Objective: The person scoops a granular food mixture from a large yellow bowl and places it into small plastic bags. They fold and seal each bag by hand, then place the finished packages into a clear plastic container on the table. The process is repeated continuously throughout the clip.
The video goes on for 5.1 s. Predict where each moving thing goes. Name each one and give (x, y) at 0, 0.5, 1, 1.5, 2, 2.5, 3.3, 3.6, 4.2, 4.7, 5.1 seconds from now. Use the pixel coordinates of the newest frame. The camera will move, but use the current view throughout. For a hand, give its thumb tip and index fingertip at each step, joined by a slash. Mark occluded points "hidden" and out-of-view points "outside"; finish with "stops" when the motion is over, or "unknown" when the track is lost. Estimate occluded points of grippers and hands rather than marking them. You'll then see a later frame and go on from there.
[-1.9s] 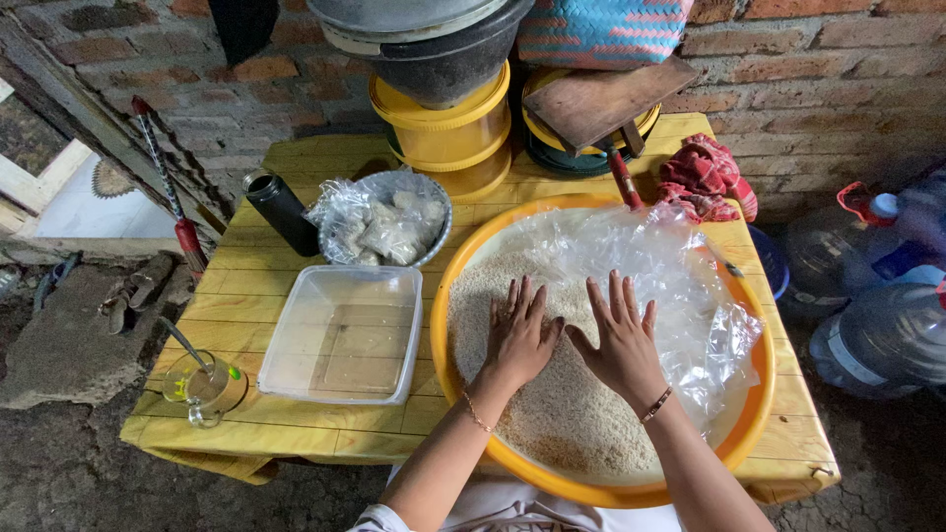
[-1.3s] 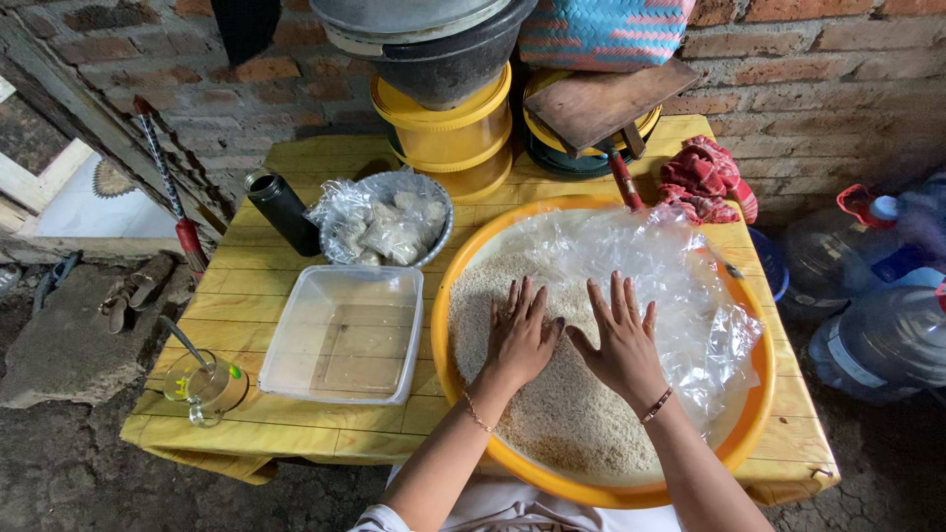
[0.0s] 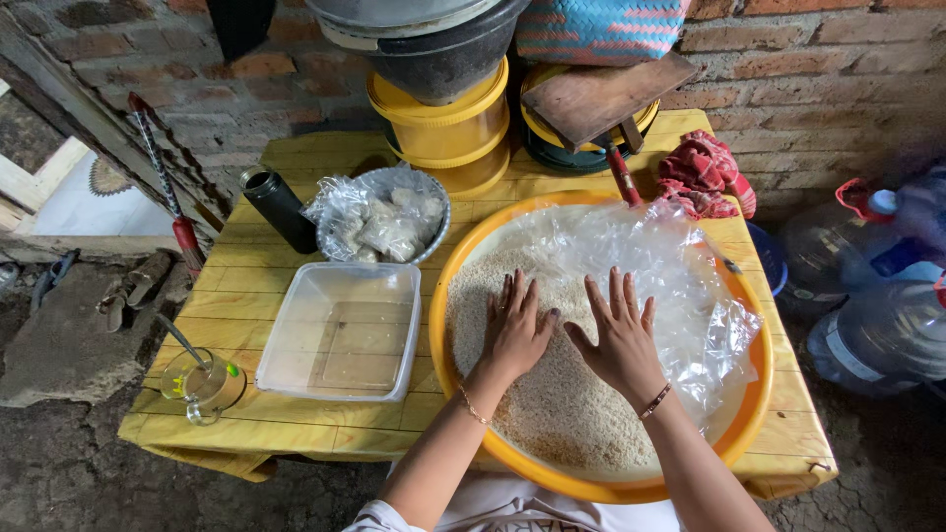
small clear plastic bag: hidden hidden (565, 291) (562, 303) (562, 299) (557, 293) (557, 295) (549, 291) (548, 313) (486, 273) (479, 290)
left hand: (554, 312)/(532, 277) (545, 290)/(534, 276) (551, 321)/(562, 301) (527, 291)/(550, 297) (543, 307)/(545, 297) (514, 288)/(519, 284) (533, 294)/(530, 284) (514, 279)/(520, 276) (552, 308)/(548, 302) (470, 283)/(470, 275) (464, 297)/(468, 285)
right hand: (567, 329)/(590, 275) (567, 324)/(575, 283) (573, 312)/(576, 299) (605, 302)/(602, 295) (619, 291)/(604, 278) (595, 306)/(595, 299) (610, 300)/(588, 281) (599, 303)/(590, 276) (554, 334)/(547, 317) (523, 366)/(518, 327) (491, 332)/(489, 295)

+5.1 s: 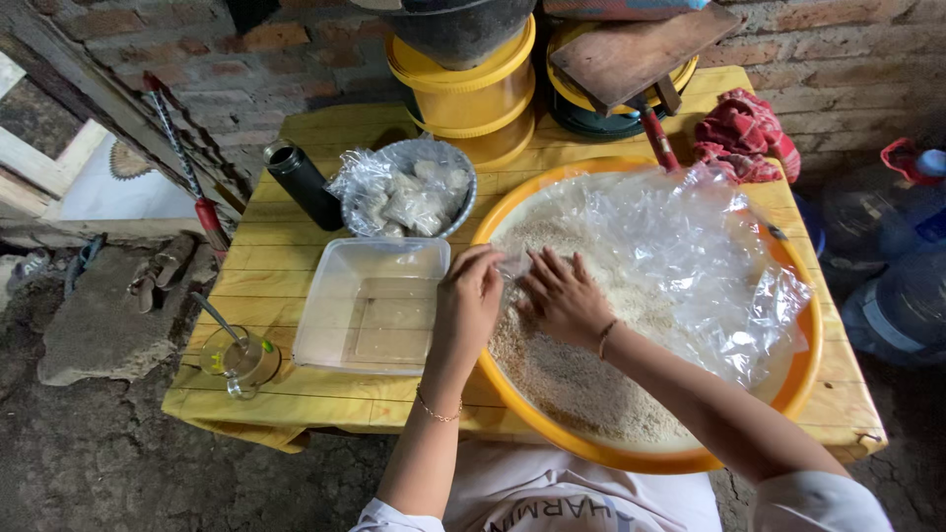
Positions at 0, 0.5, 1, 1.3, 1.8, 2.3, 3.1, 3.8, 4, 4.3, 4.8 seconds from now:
small clear plastic bag: (513, 263) (539, 267) (559, 266) (574, 267) (585, 273) (574, 277) (543, 283) (563, 273) (571, 278) (575, 284) (574, 287)
left hand: (498, 270)/(501, 258) (522, 267)/(528, 254) (549, 261)/(553, 258) (566, 269)/(558, 285) (582, 258)/(590, 255) (576, 264)/(571, 266) (538, 267)/(538, 251) (556, 261)/(561, 246) (569, 265)/(574, 251) (569, 272)/(576, 264) (570, 269)/(574, 254)
right hand: (521, 307)/(518, 270) (557, 289)/(544, 260) (576, 281)/(572, 267) (604, 227)/(600, 248) (642, 185)/(627, 204) (629, 193)/(618, 209) (565, 293)/(564, 295) (605, 236)/(605, 266) (627, 185)/(628, 211) (615, 164)/(610, 186) (591, 179)/(595, 210)

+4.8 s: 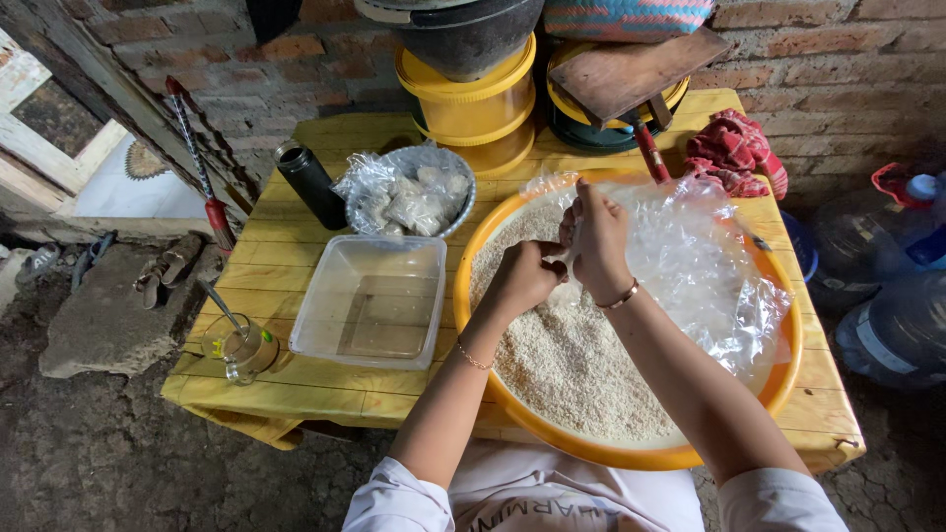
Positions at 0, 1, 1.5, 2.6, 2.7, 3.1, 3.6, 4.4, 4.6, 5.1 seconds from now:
small clear plastic bag: (566, 284) (527, 267) (377, 269) (368, 275) stops
small clear plastic bag: hidden hidden hidden hidden hidden (580, 248) (562, 244) (578, 237) (583, 237) (561, 235)
left hand: (563, 266)/(567, 252) (513, 254)/(526, 240) (362, 239)/(371, 237) (533, 218)/(543, 221) (558, 234)/(566, 240) (560, 253)/(566, 243) (511, 229)/(534, 227) (568, 247)/(571, 238) (574, 256)/(575, 234) (546, 241)/(538, 224)
right hand: (584, 179)/(587, 209) (565, 267)/(567, 266) (557, 309)/(558, 304) (600, 258)/(601, 251) (620, 254)/(627, 241) (628, 257)/(632, 241) (602, 268)/(600, 250) (584, 263)/(596, 247) (593, 258)/(611, 253) (568, 294)/(575, 293)

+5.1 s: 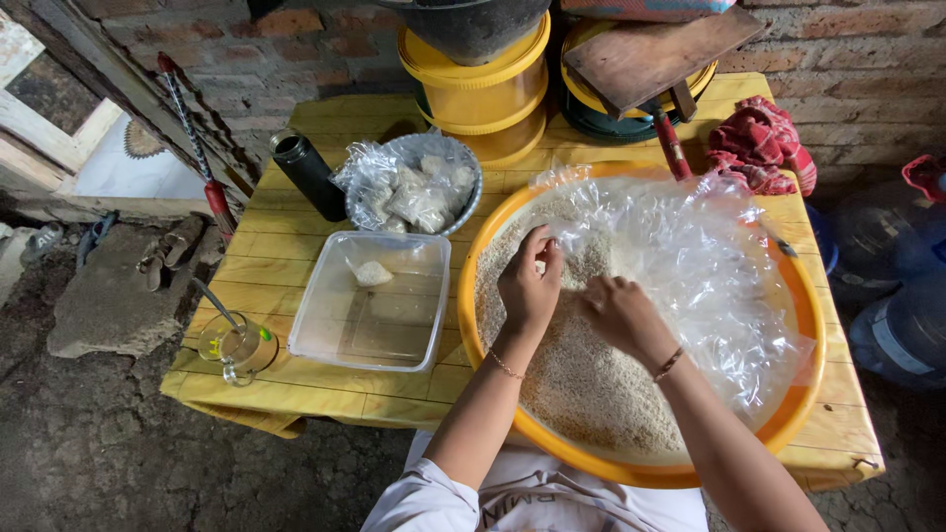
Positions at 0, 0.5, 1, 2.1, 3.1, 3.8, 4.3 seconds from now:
small clear plastic bag: (569, 239) (570, 240) (588, 239) (580, 293) (571, 294) stops
left hand: (553, 245)/(545, 227) (556, 250)/(551, 236) (568, 263)/(572, 264) (582, 268)/(576, 266) (561, 275)/(573, 269) (565, 280)/(574, 264) (571, 282)/(572, 268)
right hand: (575, 299)/(582, 297) (545, 322)/(564, 318) (636, 238)/(642, 257) (625, 208)/(625, 231) (553, 352)/(567, 344) (642, 201)/(646, 247) (616, 190)/(614, 230)

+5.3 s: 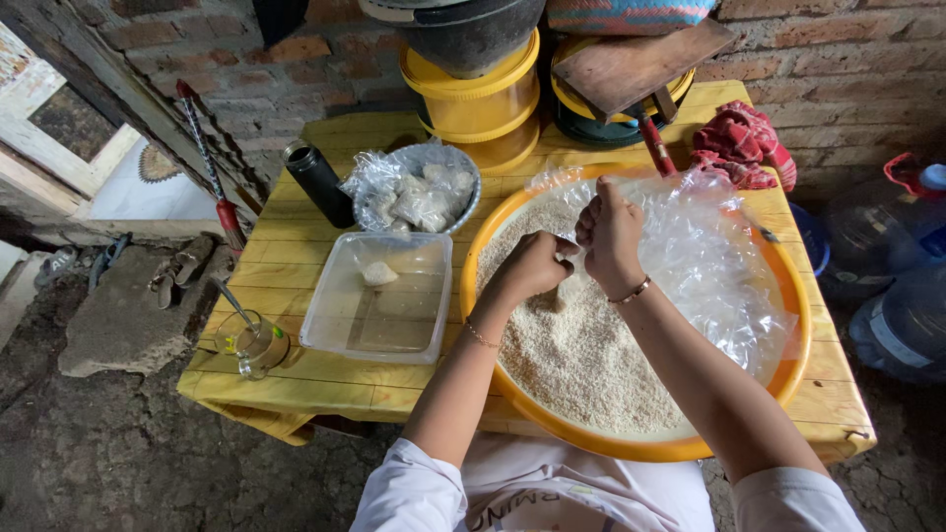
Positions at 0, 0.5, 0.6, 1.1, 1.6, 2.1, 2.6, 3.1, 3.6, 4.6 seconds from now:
small clear plastic bag: (566, 282) (568, 279) (563, 277) (554, 271) (566, 255) (479, 238) (374, 300) (381, 281) stops
left hand: (570, 268)/(572, 251) (566, 267)/(573, 253) (561, 263)/(572, 252) (542, 253)/(559, 256) (572, 272)/(568, 241) (474, 214)/(472, 215) (368, 279)/(366, 273) (365, 254)/(362, 252) (512, 223)/(503, 213) (546, 223)/(542, 218)
right hand: (606, 177)/(606, 213) (611, 178)/(619, 213) (620, 179)/(630, 216) (560, 299)/(564, 264) (589, 265)/(584, 256) (590, 266)/(584, 255) (590, 271)/(584, 260) (610, 257)/(605, 249) (659, 238)/(656, 232) (607, 268)/(603, 257)

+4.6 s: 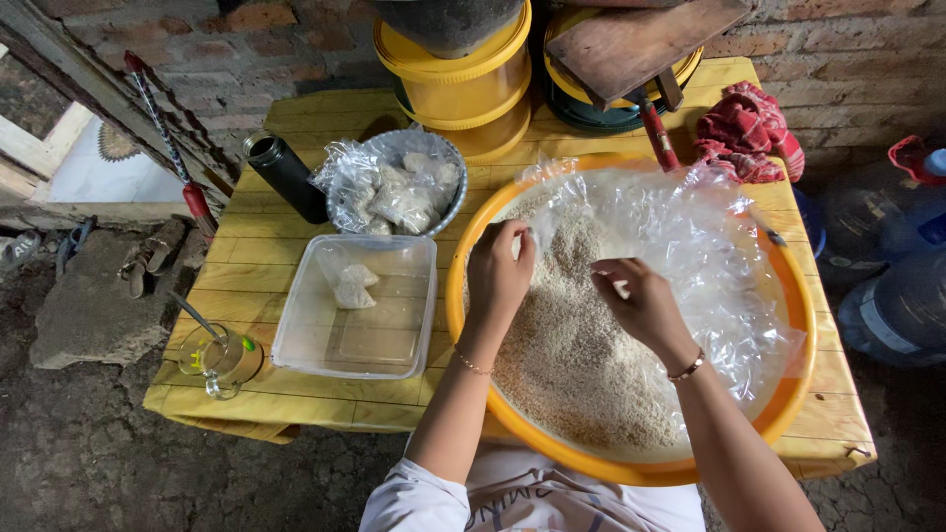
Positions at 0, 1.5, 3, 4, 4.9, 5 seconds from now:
small clear plastic bag: (538, 229) (593, 288) (564, 312) stops
left hand: (528, 234)/(524, 228) (580, 299)/(574, 297) (555, 301)/(563, 279) (565, 292)/(574, 280) stops
right hand: (596, 281)/(592, 268) (646, 231)/(645, 251) (627, 225)/(620, 244) (593, 292)/(610, 320) (603, 215)/(599, 250) (595, 217)/(593, 254)

